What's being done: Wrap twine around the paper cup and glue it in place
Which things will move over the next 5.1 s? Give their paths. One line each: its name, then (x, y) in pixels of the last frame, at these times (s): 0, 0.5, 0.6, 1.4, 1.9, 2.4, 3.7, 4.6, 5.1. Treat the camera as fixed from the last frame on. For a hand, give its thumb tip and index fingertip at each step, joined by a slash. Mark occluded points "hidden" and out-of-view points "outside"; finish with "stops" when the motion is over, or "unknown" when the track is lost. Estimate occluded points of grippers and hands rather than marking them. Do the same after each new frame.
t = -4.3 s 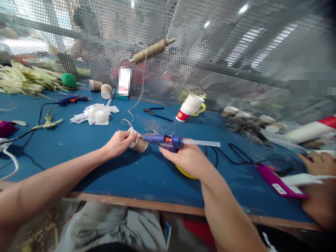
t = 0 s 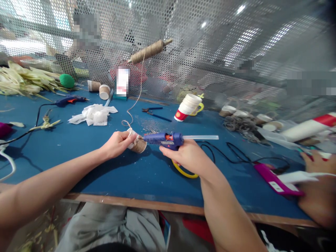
blue hot glue gun: (165, 139) (165, 139) (165, 138) (165, 140) (165, 137) (163, 143) (160, 145) (164, 132) (166, 123)
right hand: (162, 148)/(166, 155) (162, 148)/(166, 154) (162, 147)/(166, 153) (162, 148)/(166, 156) (161, 145)/(165, 152) (161, 151)/(167, 159) (159, 153)/(163, 158) (159, 141)/(162, 145) (165, 123)/(167, 130)

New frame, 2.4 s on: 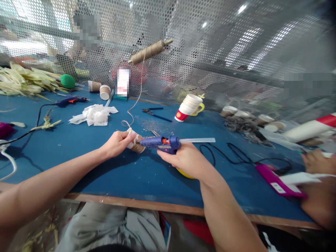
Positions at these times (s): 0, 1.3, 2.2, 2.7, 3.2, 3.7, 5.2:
twine-wrapped paper cup: (136, 143) (136, 143) (137, 142) (139, 144) (142, 150) (143, 150) (144, 148)
blue hot glue gun: (163, 143) (160, 145) (164, 132) (166, 123) stops
strand of jute twine: (129, 112) (129, 112) (129, 112) (132, 111) (134, 112) (153, 110) (144, 110)
left hand: (136, 135)/(138, 140) (136, 135)/(138, 141) (136, 135)/(136, 143) (136, 136)/(137, 143) (141, 142)/(138, 151) (142, 139)/(144, 148) (140, 141)/(145, 145)
right hand: (161, 151)/(167, 159) (159, 153)/(163, 158) (159, 141)/(162, 146) (165, 123)/(168, 130) (130, 130)/(128, 133) (146, 130)/(145, 132) (144, 132)/(144, 138)

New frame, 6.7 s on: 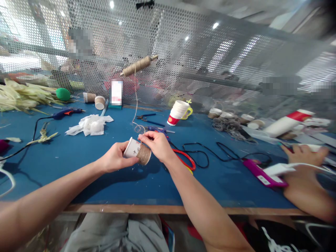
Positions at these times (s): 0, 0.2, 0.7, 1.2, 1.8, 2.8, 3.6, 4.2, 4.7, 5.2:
twine-wrapped paper cup: (138, 151) (138, 151) (138, 151) (138, 148) (137, 142) stops
left hand: (140, 160)/(138, 154) (140, 160)/(139, 153) (140, 159)/(140, 153) (139, 158)/(140, 150) (136, 149)/(136, 144) (134, 152)/(137, 147) (134, 152)/(138, 148) (134, 152)/(137, 148) (133, 147)/(136, 141) (134, 148)/(137, 143)
right hand: (139, 136)/(139, 141) (140, 134)/(140, 138) (140, 134)/(140, 138) (147, 129)/(143, 135) (141, 148)/(141, 134) (141, 149)/(139, 137) (141, 148)/(139, 136) (140, 150)/(139, 136) (153, 133)/(151, 137) (141, 147)/(139, 136)

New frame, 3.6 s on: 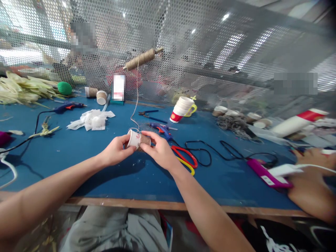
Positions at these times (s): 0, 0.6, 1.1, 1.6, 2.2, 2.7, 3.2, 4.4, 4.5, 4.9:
twine-wrapped paper cup: (139, 140) (139, 141) (137, 141) (137, 140) (133, 144) (134, 144) (133, 145) (137, 143) stops
left hand: (135, 148)/(139, 144) (135, 148)/(139, 144) (135, 143)/(138, 137) (136, 143)/(139, 139) (136, 138)/(136, 142) (135, 138)/(136, 141) (136, 138)/(136, 141) (137, 144)/(140, 142) (137, 142)/(139, 141) (136, 139)/(136, 141)
right hand: (143, 144)/(141, 132) (141, 146)/(140, 132) (155, 129)/(154, 133) (142, 143)/(141, 133) (160, 134)/(149, 131) unknown

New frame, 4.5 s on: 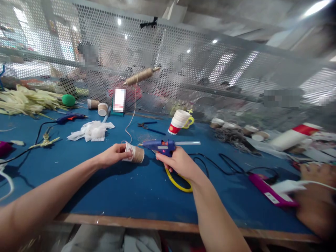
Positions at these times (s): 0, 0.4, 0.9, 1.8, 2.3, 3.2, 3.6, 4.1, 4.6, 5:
blue hot glue gun: (160, 146) (158, 149) (155, 152) (155, 153) (154, 154) (159, 150) (160, 148) (156, 154) (159, 150) (160, 148)
right hand: (156, 155)/(159, 159) (155, 157)/(163, 166) (155, 159)/(155, 163) (156, 160)/(158, 165) (156, 161)/(158, 166) (159, 156)/(166, 163) (159, 156)/(165, 162) (158, 161)/(163, 167) (159, 158)/(165, 164) (159, 156)/(161, 161)

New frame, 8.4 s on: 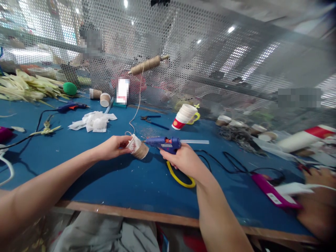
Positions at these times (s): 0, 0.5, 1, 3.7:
blue hot glue gun: (165, 143) (166, 144) (164, 147) (165, 133)
right hand: (162, 151)/(163, 154) (163, 151)/(165, 156) (163, 154)/(166, 159) (161, 131)/(164, 134)

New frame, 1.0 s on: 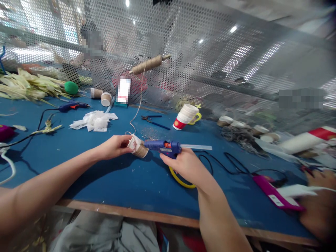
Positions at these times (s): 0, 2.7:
blue hot glue gun: (165, 147) (165, 133)
left hand: (134, 150)/(139, 144) (135, 152)/(131, 156)
right hand: (164, 154)/(167, 159) (162, 131)/(165, 134)

